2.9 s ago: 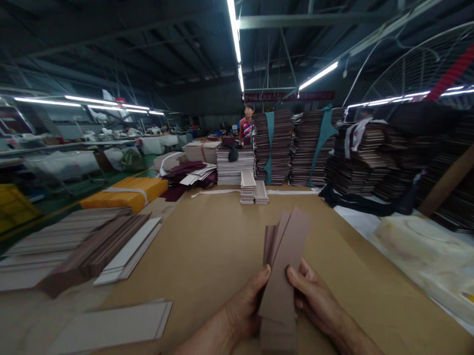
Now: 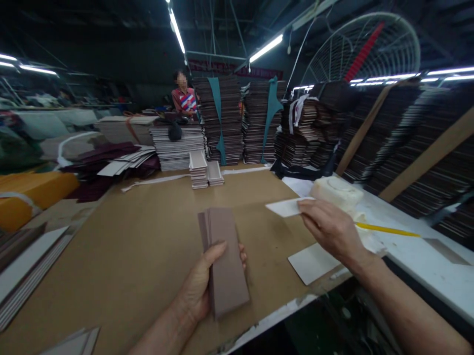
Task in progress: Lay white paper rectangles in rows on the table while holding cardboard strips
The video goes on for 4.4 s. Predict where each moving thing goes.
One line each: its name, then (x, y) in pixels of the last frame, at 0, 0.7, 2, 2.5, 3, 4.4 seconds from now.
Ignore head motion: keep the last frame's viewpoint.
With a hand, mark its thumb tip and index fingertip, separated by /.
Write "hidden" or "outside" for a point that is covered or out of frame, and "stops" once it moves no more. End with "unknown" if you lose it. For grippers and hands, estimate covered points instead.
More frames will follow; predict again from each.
stack of brown cardboard strips: (224, 260) (233, 261) hidden hidden (230, 269) (219, 261)
white rectangle with brown back: (290, 207) (296, 238) stops
white rectangle with brown back: hidden hidden (271, 203) (281, 221) (274, 225) (274, 225)
left hand: (229, 246)/(239, 249) (239, 263)/(236, 250) unknown
right hand: (305, 215)/(300, 216) (286, 250)/(274, 238) (290, 205)/(288, 208) (292, 224)/(293, 230) (270, 232)/(266, 237) (239, 236)/(246, 247)

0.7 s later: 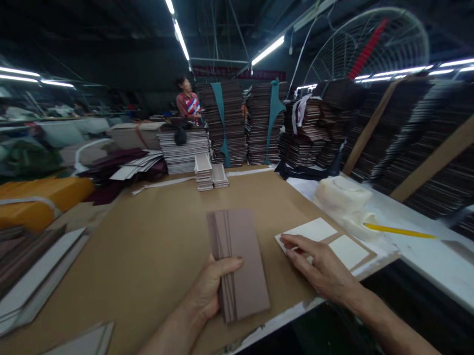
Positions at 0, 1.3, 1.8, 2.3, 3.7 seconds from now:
stack of brown cardboard strips: (238, 262) hidden hidden (235, 270) (225, 262)
white rectangle with brown back: hidden (275, 204) (285, 222) (277, 226) (277, 226)
right hand: (291, 251)/(279, 240) (295, 206)/(293, 209) (297, 225)/(298, 231) (274, 233)/(271, 238) (244, 237)/(251, 248)

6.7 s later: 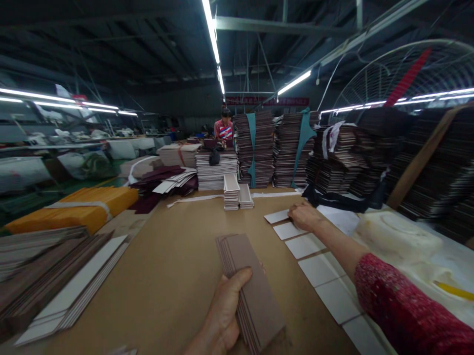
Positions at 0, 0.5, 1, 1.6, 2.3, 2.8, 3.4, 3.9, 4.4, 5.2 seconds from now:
stack of brown cardboard strips: (250, 290) (250, 290) outside outside outside outside outside outside outside outside
white rectangle with brown back: (281, 216) (282, 227) stops
white rectangle with brown back: hidden hidden (283, 303) outside hidden hidden hidden hidden hidden hidden
white rectangle with brown back: hidden hidden hidden hidden hidden outside (237, 284) outside stops
white rectangle with brown back: hidden hidden hidden hidden hidden hidden hidden hidden outside (235, 273)
right hand: (290, 222)/(292, 219) (271, 231)/(271, 238) (298, 281)/(297, 281) outside outside outside (263, 302)/(260, 293) outside outside (238, 277)/(242, 284)

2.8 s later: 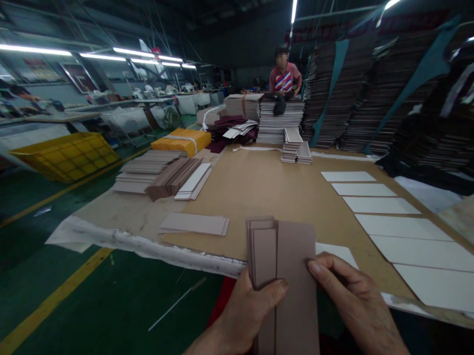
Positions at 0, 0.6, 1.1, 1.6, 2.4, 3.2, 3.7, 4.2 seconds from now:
stack of brown cardboard strips: (265, 281) (243, 282) (255, 277) (253, 270) (250, 269) (254, 269) (263, 266) (263, 260)
white rectangle with brown back: (297, 286) (313, 188) (296, 224) stops
white rectangle with brown back: hidden hidden hidden (284, 275) (291, 201) (298, 208) stops
white rectangle with brown back: hidden hidden hidden hidden hidden hidden (266, 270) (270, 250)
left hand: (289, 282)/(284, 266) (251, 268)/(256, 265) (269, 266)/(267, 259) (279, 270)/(275, 258) (259, 257)/(261, 256) (261, 251)/(262, 248) (273, 256)/(277, 248) (282, 258)/(279, 230)
right hand: (308, 267)/(308, 283) (331, 206)/(325, 204) (292, 241)/(284, 242) (288, 252)/(296, 270) (292, 204)/(293, 211) (288, 215)/(289, 203) (270, 238)/(280, 249) (265, 252)/(270, 246)

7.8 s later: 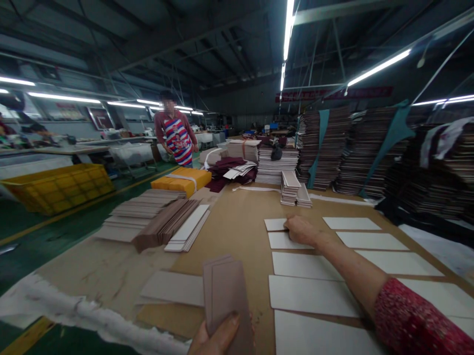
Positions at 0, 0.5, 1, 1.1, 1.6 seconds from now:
stack of brown cardboard strips: hidden hidden hidden (235, 318) (255, 325)
white rectangle with brown back: (284, 225) (287, 225) (291, 226) (291, 225) (293, 230)
right hand: (287, 233)/(290, 229) (285, 230)/(287, 224) (285, 234)/(286, 224) (288, 231)/(288, 222) (267, 288)/(275, 303)

